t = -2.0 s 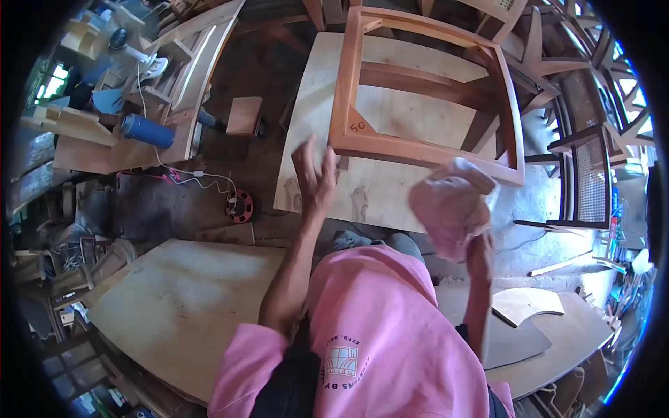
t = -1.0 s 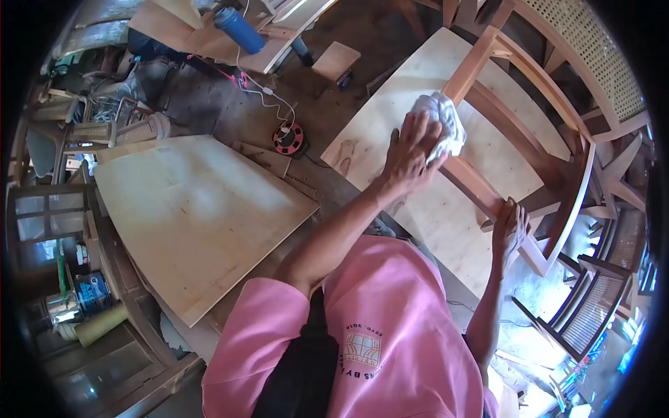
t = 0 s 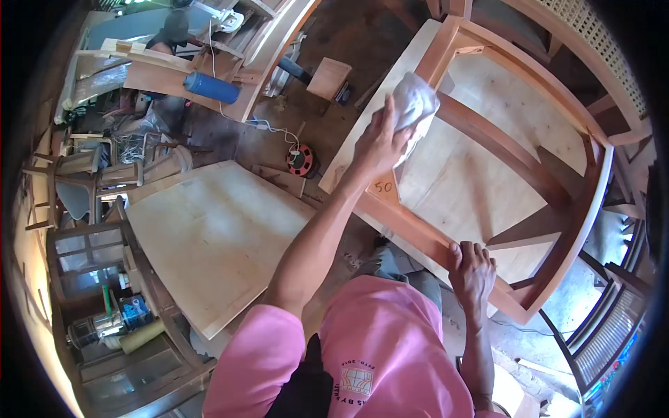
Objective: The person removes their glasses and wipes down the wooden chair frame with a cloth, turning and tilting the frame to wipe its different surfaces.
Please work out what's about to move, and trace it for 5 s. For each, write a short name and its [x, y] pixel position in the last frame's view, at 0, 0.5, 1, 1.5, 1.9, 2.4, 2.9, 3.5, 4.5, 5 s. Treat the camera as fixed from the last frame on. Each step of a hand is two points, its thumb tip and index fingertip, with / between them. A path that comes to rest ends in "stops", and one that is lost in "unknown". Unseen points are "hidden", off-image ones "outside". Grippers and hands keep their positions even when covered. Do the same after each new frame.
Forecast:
white cloth rag: [414, 109] [417, 94] [454, 32] [446, 29] [446, 28] [450, 29] [466, 30] [450, 17] [387, 143] [323, 202]
wooden chair frame with cane backrest: [502, 146] [495, 134] [496, 134] [503, 138] [505, 140] [505, 138] [507, 139] [510, 142] [505, 146] [507, 155]
left hand: [405, 134]/[387, 97] [406, 103]/[403, 84] [462, 23]/[454, 24] [454, 10]/[443, 16] [451, 25]/[444, 20] [437, 28]/[447, 19] [459, 20]/[469, 13] [445, 25]/[443, 12] [372, 167]/[374, 151] [288, 193]/[310, 185]
right hand: [455, 246]/[463, 252] [456, 245]/[467, 244] [457, 244]/[471, 242] [457, 245]/[472, 243] [456, 243]/[473, 242] [456, 241]/[474, 241] [457, 238]/[474, 238] [459, 241]/[473, 241] [458, 242]/[467, 251] [458, 242]/[466, 253]

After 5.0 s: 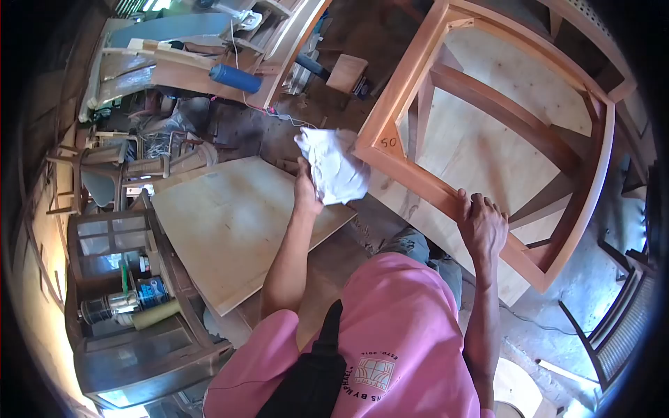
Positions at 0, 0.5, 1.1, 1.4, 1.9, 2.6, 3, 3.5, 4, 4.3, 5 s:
white cloth rag: [334, 165] [312, 132] [377, 140] [388, 119] [393, 113] [377, 134] [371, 142] [424, 54] [444, 24] [430, 46] [362, 180]
wooden chair frame with cane backrest: [506, 113] [499, 108] [486, 102] [482, 97] [487, 104] [495, 123] [497, 121] [490, 92] [491, 89] [485, 90] [473, 109]
left hand: [301, 155]/[323, 151] [307, 130]/[307, 125] [371, 134]/[369, 128] [382, 108]/[385, 110] [383, 100]/[387, 102] [365, 115]/[365, 122] [362, 129]/[359, 131] [428, 26]/[423, 34] outside/[443, 4] [434, 37]/[422, 36] [362, 176]/[357, 165]
right hand: [464, 193]/[475, 209] [464, 192]/[475, 207] [468, 192]/[474, 204] [468, 192]/[474, 204] [470, 191]/[476, 207] [464, 189]/[475, 210] [459, 193]/[474, 210] [461, 196]/[477, 195] [462, 191]/[479, 192] [462, 192]/[477, 193] [460, 191]/[475, 208]

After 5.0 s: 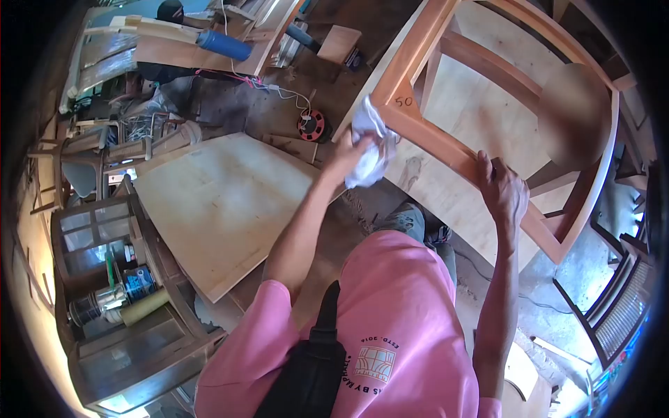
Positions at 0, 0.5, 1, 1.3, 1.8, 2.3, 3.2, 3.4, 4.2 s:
white cloth rag: [370, 144] [466, 185] [575, 213] [612, 261] [582, 197] [608, 93] [582, 201] [602, 152] [609, 89]
wooden chair frame with cane backrest: [495, 73] [535, 88] [548, 79] [564, 95] [560, 96] [555, 85] [516, 88] [513, 79] [543, 81]
left hand: [370, 139]/[364, 128] [445, 178]/[450, 166] [545, 189]/[542, 185] [537, 207]/[532, 197] [483, 139]/[470, 146] [486, 137]/[474, 145] [466, 119]/[462, 102] [414, 78]/[388, 56] [418, 74]/[400, 47]
right hand: [482, 155]/[494, 175] [493, 162]/[501, 163] [576, 255]/[576, 243] [582, 270]/[590, 255] [582, 201]/[599, 196] [610, 90]/[607, 92] [587, 205]/[589, 201] [605, 157]/[605, 157] [607, 83]/[611, 78]

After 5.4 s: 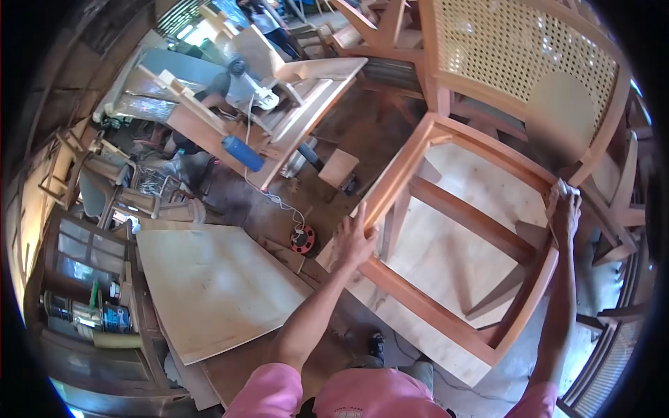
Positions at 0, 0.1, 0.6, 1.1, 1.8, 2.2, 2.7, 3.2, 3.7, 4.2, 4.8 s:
white cloth rag: [560, 199] [557, 209] [506, 336] [482, 390] [569, 310] [579, 184] [579, 190] [557, 211] [555, 193] [555, 192] [465, 399]
wooden chair frame with cane backrest: [475, 219] [471, 219] [458, 225] [458, 230] [476, 224] [481, 220] [479, 216] [476, 214] [483, 221] [482, 225] [470, 224]
left hand: [374, 230]/[361, 202] [373, 230]/[359, 202] [370, 227]/[358, 204] [370, 227]/[359, 204] [367, 223]/[359, 204] [361, 233]/[342, 214] [372, 250]/[333, 250] [369, 252]/[334, 247] [360, 253]/[333, 249] stops
right hand: [557, 196]/[567, 185] [555, 213]/[563, 197] [502, 342]/[514, 331] [498, 386]/[500, 381] [568, 291]/[577, 282] [591, 189]/[588, 177] [596, 186]/[590, 177] [559, 230]/[564, 213] [557, 206]/[561, 192] [557, 204]/[565, 188] [476, 394]/[478, 388]

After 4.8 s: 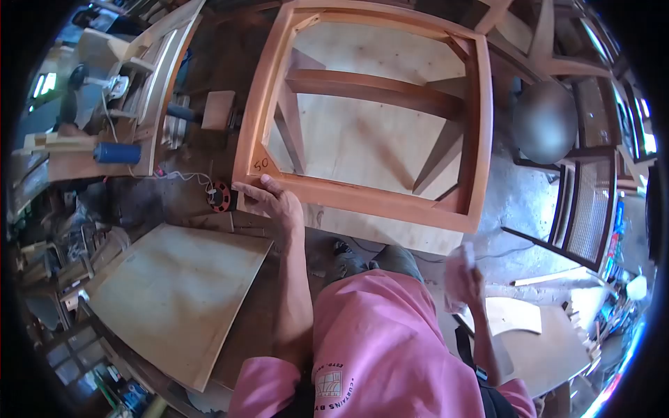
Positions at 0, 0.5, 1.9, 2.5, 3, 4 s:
white cloth rag: [460, 276] [455, 193] [531, 36] hidden hidden hidden
wooden chair frame with cane backrest: [374, 90] [371, 88] [393, 68] [385, 87] [360, 112] [398, 84]
left hand: [265, 176]/[234, 186] [285, 186]/[260, 171] [273, 164]/[232, 164] [332, 199]/[299, 204] [302, 210]/[289, 206] [259, 96]/[247, 90]
right hand: [468, 267]/[467, 260] [466, 202]/[467, 181] [548, 45]/[533, 37] outside [532, 32]/[532, 29] [566, 209]/[562, 192]

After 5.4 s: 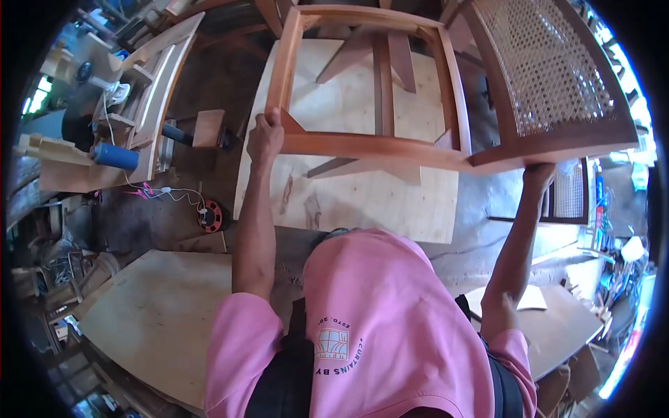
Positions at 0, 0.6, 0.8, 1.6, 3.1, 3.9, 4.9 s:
white cloth rag: [566, 167] [415, 147] [330, 141] [306, 143] [436, 33] [460, 138] [605, 147]
wooden chair frame with cane backrest: [385, 88] [385, 88] [389, 91] [381, 92] [379, 75] [366, 69] [401, 87]
left hand: [277, 109]/[265, 119] [279, 96]/[269, 106] [278, 95]/[270, 107] [271, 94]/[269, 106] [273, 94]/[270, 111] [288, 109]/[271, 96] [402, 126]/[399, 124]
right hand: [553, 154]/[547, 143] [409, 159]/[416, 142] [330, 155]/[327, 132] [299, 162]/[287, 138] [426, 32]/[435, 30] [467, 150]/[467, 141] [594, 159]/[600, 144]

